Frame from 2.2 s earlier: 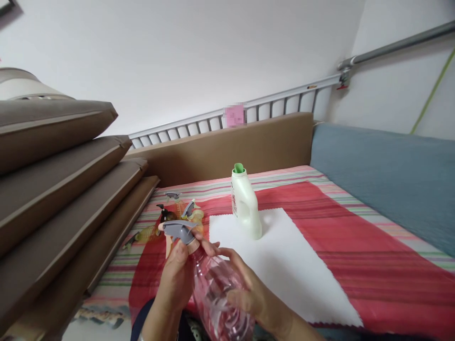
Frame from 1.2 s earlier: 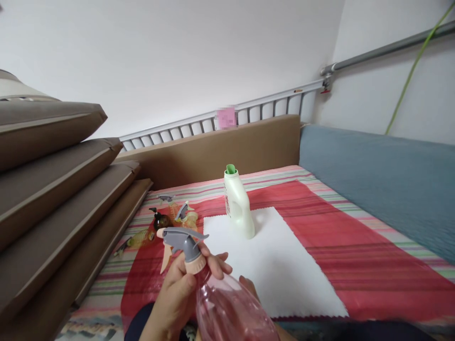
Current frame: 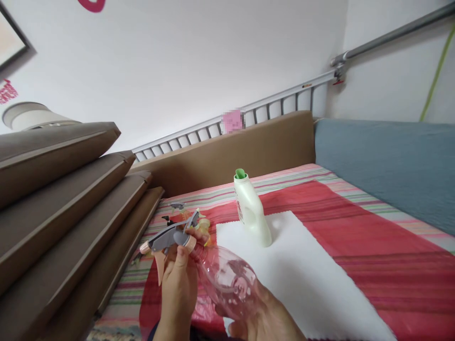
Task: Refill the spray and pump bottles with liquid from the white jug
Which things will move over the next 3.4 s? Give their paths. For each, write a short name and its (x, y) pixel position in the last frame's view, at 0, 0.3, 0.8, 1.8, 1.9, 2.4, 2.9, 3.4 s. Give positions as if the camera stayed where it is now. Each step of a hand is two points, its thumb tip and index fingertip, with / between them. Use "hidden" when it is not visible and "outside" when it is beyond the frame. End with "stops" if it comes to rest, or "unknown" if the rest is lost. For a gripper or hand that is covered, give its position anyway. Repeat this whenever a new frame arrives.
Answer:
pink spray bottle: (220, 276) (222, 279) (222, 289) (212, 300) (212, 294) (214, 287) (215, 291) (212, 293)
left hand: (181, 243)/(182, 233) (186, 245)/(185, 233) (192, 253)/(193, 246) (177, 265)/(182, 251) (176, 266)/(181, 252) (176, 265)/(181, 250) (179, 266)/(186, 252) (182, 271)/(187, 255)
right hand: (249, 277)/(229, 267) (252, 280)/(231, 266) (249, 272)/(214, 299) (242, 299)/(212, 282) (246, 322)/(215, 283) (251, 295)/(220, 273) (251, 289)/(218, 292) (249, 275)/(215, 298)

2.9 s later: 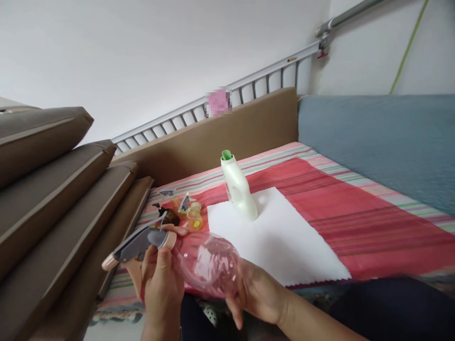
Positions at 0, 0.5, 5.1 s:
pink spray bottle: (203, 261) (200, 263) (296, 174)
yellow-green spray bottle body: (194, 218) (194, 218) (229, 254)
grey and pale green spray head: (184, 203) (184, 203) (209, 226)
left hand: (165, 245)/(172, 232) (167, 248)/(173, 235) (212, 242)/(214, 232)
right hand: (235, 256)/(207, 263) (234, 244)/(204, 268) (257, 240)/(237, 260)

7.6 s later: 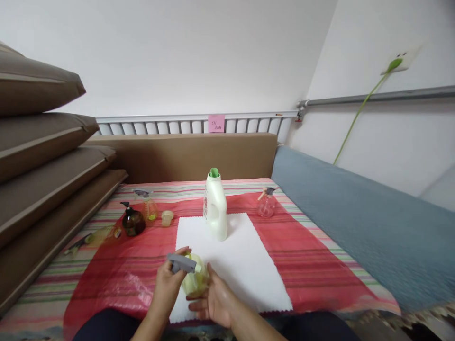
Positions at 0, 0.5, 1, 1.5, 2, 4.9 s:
white jug with green spout: (215, 206) (215, 206) (221, 207) (250, 248) (258, 268) (248, 247)
yellow-green spray bottle body: (195, 276) (189, 271) (192, 271) (192, 263) (191, 263) (193, 259)
grey and pale green spray head: (182, 263) (191, 261) (191, 265) (190, 253) (184, 263) (195, 277)
left hand: (188, 264)/(187, 249) (188, 263)/(188, 247) (185, 269)/(189, 252) (189, 256)/(190, 242) (182, 262)/(183, 249) (184, 274)/(197, 254)
right hand: (209, 261)/(194, 280) (220, 214)/(226, 208) (223, 206)/(229, 206) (255, 238)/(259, 234) (252, 254)/(255, 247) (232, 239)/(233, 226)

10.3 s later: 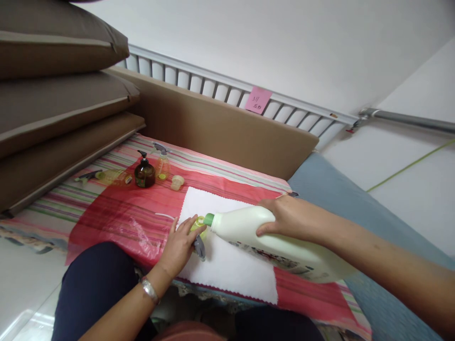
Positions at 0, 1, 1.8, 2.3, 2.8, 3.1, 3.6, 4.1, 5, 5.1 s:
white jug with green spout: (274, 242) (270, 250) (241, 189) stops
yellow-green spray bottle body: (200, 228) (199, 229) (200, 231) (203, 230) (217, 236) stops
grey and pale green spray head: (200, 247) (198, 246) (196, 248) (198, 251) (150, 201) (200, 167) (210, 180) (209, 178) (200, 220) (200, 221)
left hand: (188, 239)/(206, 226) (187, 239)/(204, 226) (186, 237)/(204, 227) (189, 237)/(204, 228) (173, 192)/(171, 191) (216, 167)/(210, 171) (223, 182)/(215, 182) (222, 179)/(213, 179) (210, 221)/(208, 219) (210, 221)/(206, 219)
right hand: (259, 229)/(263, 217) (261, 238)/(260, 224) (247, 191)/(253, 198) (239, 195)/(244, 197) (259, 236)/(256, 231) (250, 262)/(244, 258) (250, 275)/(244, 272) (244, 277)/(237, 276) (222, 271)/(219, 262) (211, 262)/(212, 244)

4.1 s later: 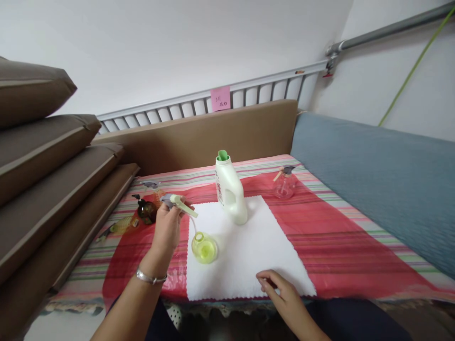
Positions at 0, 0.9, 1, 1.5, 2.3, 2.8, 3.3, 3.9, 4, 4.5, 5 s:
yellow-green spray bottle body: (204, 247) (204, 247) (204, 247) (190, 247) (190, 244) (202, 287) (180, 290) (187, 293) (189, 295) (187, 299) (177, 306)
grey and pale green spray head: (173, 202) (198, 238) (199, 238) (183, 238) (156, 227) (149, 233) (129, 237) (133, 248) (138, 244) (135, 237) (139, 233)
left hand: (184, 198)/(181, 199) (207, 235)/(206, 233) (207, 234)/(205, 233) (192, 232)/(194, 233) (170, 219)/(180, 225) (174, 228)/(182, 240) (154, 226)/(162, 237) (156, 233)/(163, 244) (160, 235)/(167, 246) (157, 235)/(167, 248) (161, 236)/(168, 244)
right hand: (261, 279)/(257, 280) (238, 280)/(232, 272) (225, 275)/(221, 255) (199, 263)/(200, 231) (187, 267)/(200, 227) (211, 245)/(195, 252) (206, 292)/(202, 245) (206, 278)/(185, 265) (211, 255)/(174, 293) (214, 256)/(177, 296) (212, 254)/(176, 287)

